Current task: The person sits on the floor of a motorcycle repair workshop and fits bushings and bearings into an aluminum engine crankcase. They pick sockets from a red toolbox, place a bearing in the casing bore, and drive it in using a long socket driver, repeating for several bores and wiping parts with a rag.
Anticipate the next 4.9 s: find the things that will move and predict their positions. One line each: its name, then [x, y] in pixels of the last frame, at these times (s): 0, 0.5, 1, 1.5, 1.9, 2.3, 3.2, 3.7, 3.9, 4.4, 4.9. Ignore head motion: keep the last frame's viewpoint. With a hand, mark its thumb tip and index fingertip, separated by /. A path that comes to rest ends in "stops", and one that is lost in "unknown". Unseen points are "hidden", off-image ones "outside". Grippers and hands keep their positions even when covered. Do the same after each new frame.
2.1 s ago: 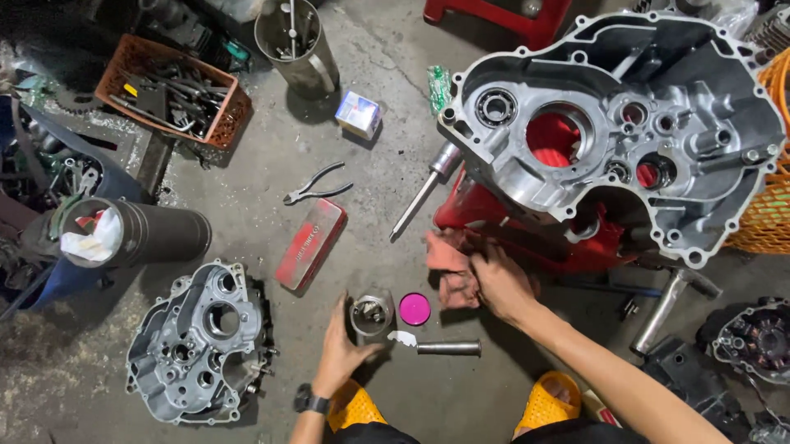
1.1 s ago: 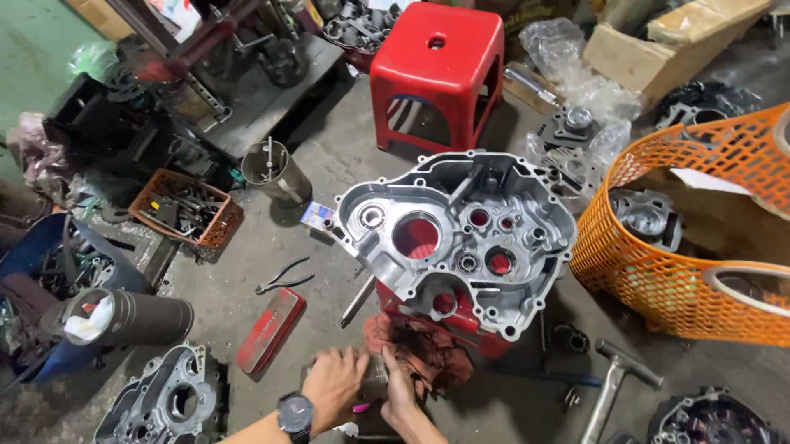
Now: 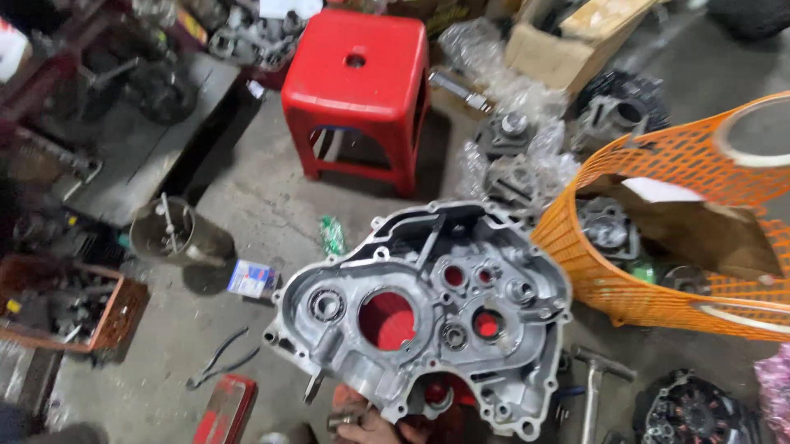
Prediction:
clear plastic jar: hidden outside outside outside outside outside [291, 349] [291, 349] [291, 349] [291, 349] [289, 355]
short steel socket: [346, 421] outside [344, 407] [290, 388] stops
handful of steel sockets and bits: hidden hidden hidden hidden [364, 441] [379, 438] [404, 438] [363, 384] [352, 389] [330, 400] [307, 415]
right hand: [344, 425]/[341, 403] outside/[368, 429] [355, 418]/[343, 403] [346, 412]/[337, 417] [352, 413]/[351, 415] [364, 406]/[357, 423] [380, 425]/[378, 416] [350, 343]/[345, 357] [312, 370]/[326, 351] [322, 373]/[305, 344] [299, 372]/[300, 353]

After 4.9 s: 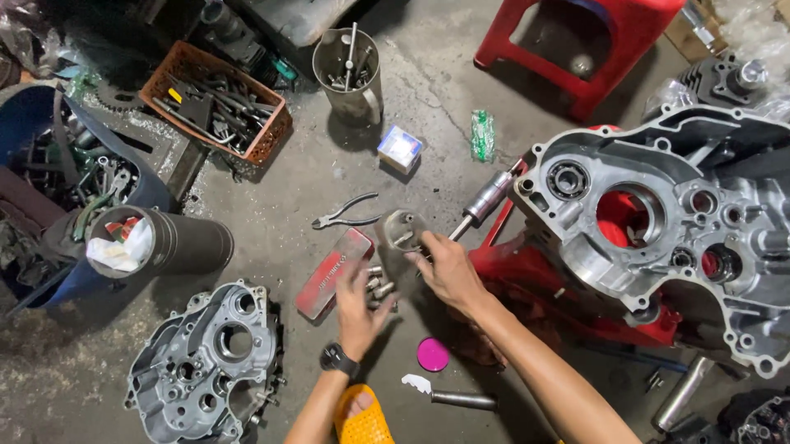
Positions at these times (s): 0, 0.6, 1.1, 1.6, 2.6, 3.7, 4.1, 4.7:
clear plastic jar: [400, 239] [362, 300] [372, 230] [429, 216] stops
left hand: [400, 298]/[378, 263] [405, 311]/[415, 273] [386, 249]/[364, 216] [410, 304]/[403, 286] [597, 350]/[622, 321] [618, 264]/[632, 245] [622, 263]/[635, 243] [590, 216]/[610, 195]
right hand: [408, 259]/[415, 241] [420, 266]/[390, 272] [450, 268]/[414, 275] [440, 278]/[415, 280] [651, 365]/[661, 328] [708, 289]/[688, 246] [701, 287]/[684, 244] [787, 271]/[766, 234]

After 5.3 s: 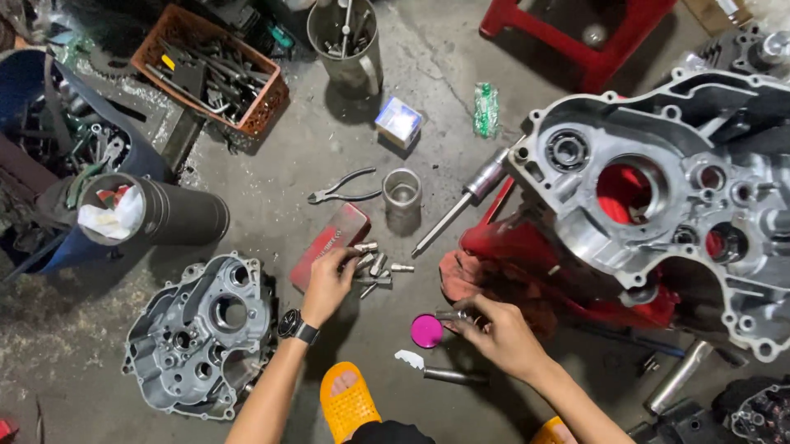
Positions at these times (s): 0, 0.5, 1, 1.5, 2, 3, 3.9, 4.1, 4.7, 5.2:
steel sleeve socket: [453, 317] [433, 303] [420, 292] [407, 296] [408, 302] [408, 302] [408, 302] [408, 302] [408, 302] [412, 292]
slim steel collet bit: [402, 268] [402, 268] [402, 268] [402, 268] [406, 263] outside hidden hidden [396, 272] [411, 246]
left hand: [356, 260]/[357, 252] [350, 273]/[350, 266] [349, 277]/[350, 270] [358, 280]/[359, 271] [367, 282]/[370, 271] unknown
right hand: [460, 324]/[460, 307] [439, 300]/[436, 295] [427, 280]/[426, 283] [415, 287]/[416, 289] [415, 279]/[418, 272] [734, 287]/[731, 252] outside/[577, 431] [444, 323]/[444, 311] [410, 301]/[406, 294] [411, 310]/[419, 312]

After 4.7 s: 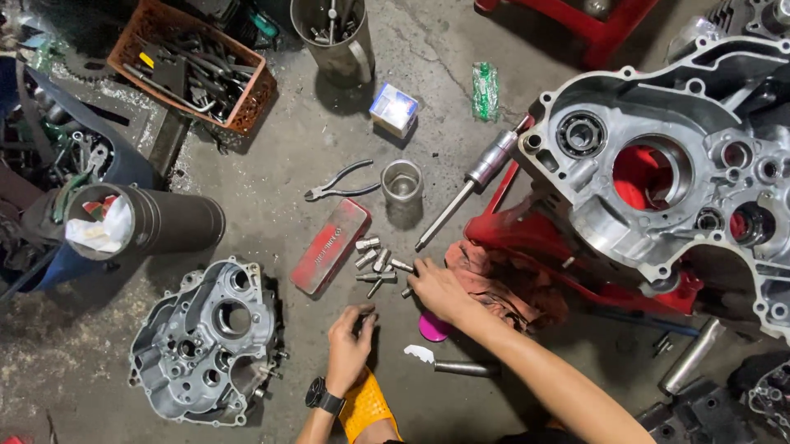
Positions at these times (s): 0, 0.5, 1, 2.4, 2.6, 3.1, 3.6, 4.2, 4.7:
steel sleeve socket: [407, 292] [414, 283] [422, 271] hidden hidden hidden hidden hidden hidden
slim steel collet bit: [401, 265] [413, 239] [413, 239] [409, 252] [415, 249] [420, 245] [424, 253] stops
left hand: [371, 317]/[371, 307] [421, 312]/[423, 298] [432, 277]/[445, 265] [380, 264]/[381, 247] [397, 263]/[400, 247] [402, 258]/[406, 244] [407, 262]/[409, 246] stops
right hand: [421, 290]/[417, 282] [422, 301]/[431, 302] [462, 325]/[466, 322] [417, 254]/[412, 260] [425, 253]/[422, 243] [430, 252]/[429, 239] [433, 259]/[431, 248] [433, 253]/[434, 232] [437, 257]/[434, 245]

